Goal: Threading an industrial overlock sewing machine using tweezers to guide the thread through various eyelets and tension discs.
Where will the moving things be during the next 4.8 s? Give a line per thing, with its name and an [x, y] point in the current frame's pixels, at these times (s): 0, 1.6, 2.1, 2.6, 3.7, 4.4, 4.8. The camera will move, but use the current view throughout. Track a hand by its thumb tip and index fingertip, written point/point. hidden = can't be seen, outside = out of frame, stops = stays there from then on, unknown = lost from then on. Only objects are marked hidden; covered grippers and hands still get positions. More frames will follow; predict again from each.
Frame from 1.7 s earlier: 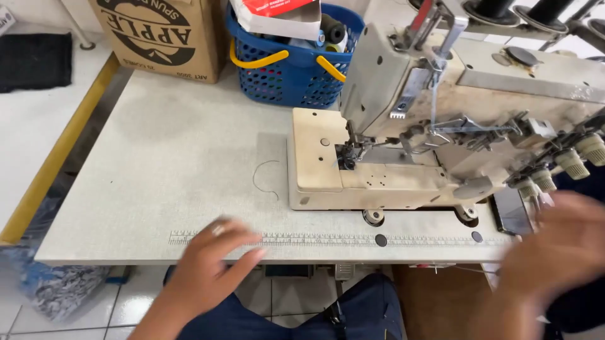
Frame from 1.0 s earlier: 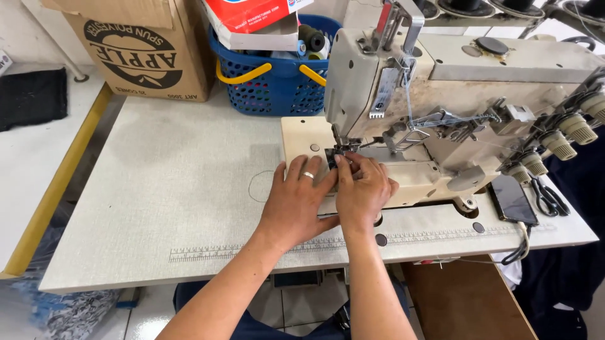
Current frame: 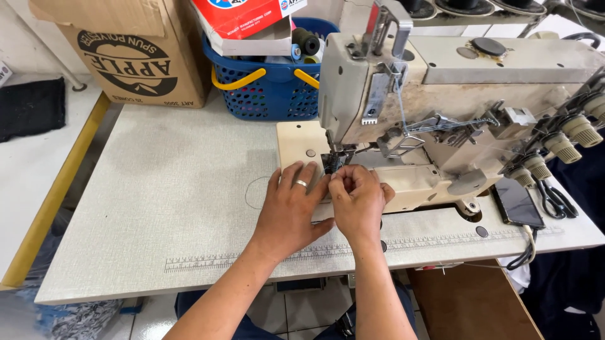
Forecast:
metal tweezers: hidden hidden hidden [156, 274] [386, 238] [378, 233] [380, 231]
left hand: [330, 221]/[328, 180] outside unknown

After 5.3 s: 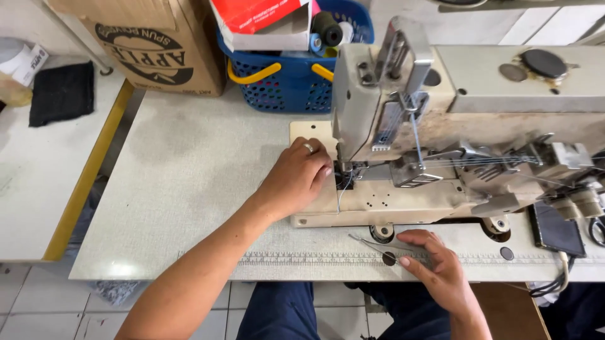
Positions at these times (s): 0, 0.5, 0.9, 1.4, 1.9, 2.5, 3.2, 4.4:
left hand: [326, 168]/[328, 172] [324, 177]/[324, 161] [274, 138]/[274, 143] [332, 164]/[334, 170] [332, 163]/[330, 165] [327, 171]/[333, 158] [294, 145]/[295, 144] [76, 139]/[64, 160]

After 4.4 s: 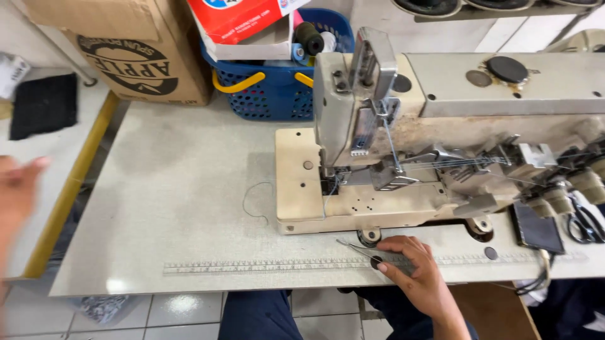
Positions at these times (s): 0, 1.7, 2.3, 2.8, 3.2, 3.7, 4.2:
dark sewing thread: [255, 186] [236, 197] [256, 205] [247, 201] [253, 199] [251, 204] [248, 203]
left hand: [60, 149]/[47, 171] [95, 167]/[99, 168] [276, 191]/[246, 213] [261, 163]/[241, 193] [265, 170]/[245, 198] [265, 169]/[238, 195] [248, 172]/[224, 197]
right hand: [379, 263]/[377, 248] [455, 265]/[452, 250] [493, 264]/[506, 234] [517, 230]/[522, 198] [502, 206]/[509, 196] [501, 222]/[496, 231] [500, 215]/[501, 213]

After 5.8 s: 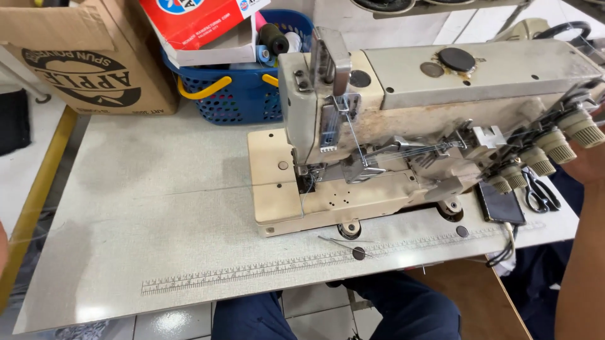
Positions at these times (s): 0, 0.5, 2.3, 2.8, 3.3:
black-handled scissors: [538, 191] [538, 191] [557, 312] [550, 212] [546, 209]
dark sewing thread: [219, 199] [226, 199] [271, 171] stops
right hand: [592, 93]/[579, 134] [565, 199]/[562, 187] outside [533, 215]/[542, 216] unknown

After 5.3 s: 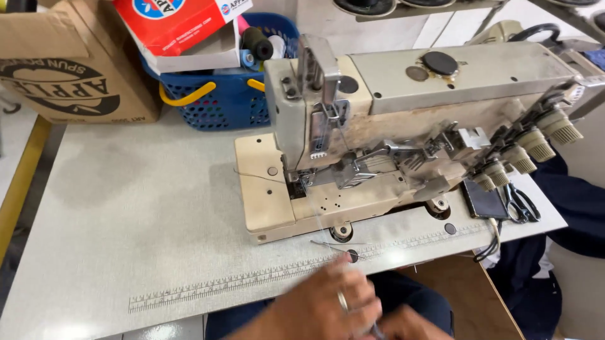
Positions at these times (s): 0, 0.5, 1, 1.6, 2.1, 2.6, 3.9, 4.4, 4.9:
black-handled scissors: [518, 201] [518, 201] [518, 201] [515, 193] [537, 201] [389, 318] [523, 199] [521, 206] [521, 206]
dark thread with light blue end: [326, 241] [320, 238] [315, 236] [308, 235] [313, 247] [315, 260] [275, 217] [285, 217] [296, 218]
light blue thread tangle: [376, 331] [413, 316] [413, 322] [412, 329] [412, 329] [412, 329] [432, 333] hidden hidden
left hand: [368, 327]/[376, 310] [360, 311]/[356, 320] [349, 299]/[346, 290] [330, 271]/[327, 271] [323, 287]/[331, 294] [324, 306]/[332, 312] [429, 331]/[420, 320] unknown

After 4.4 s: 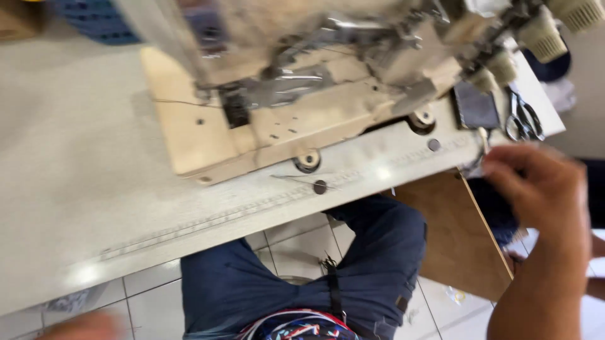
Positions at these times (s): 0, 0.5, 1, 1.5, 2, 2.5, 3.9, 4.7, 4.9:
metal tweezers: [306, 179] [306, 179] [306, 179] [306, 179] [306, 179] [306, 179] [348, 191] [299, 223] [289, 220]
dark thread with light blue end: [247, 152] [259, 151] [272, 151] [259, 157] [263, 162] [234, 135] [174, 132] stops
right hand: [482, 165]/[488, 156] [247, 170]/[257, 150] [255, 202]/[261, 202] [256, 210]/[260, 217] [266, 215]/[270, 225] [277, 237]/[278, 251] [343, 197]/[345, 190] [281, 228]/[282, 217] [271, 224]/[279, 216]

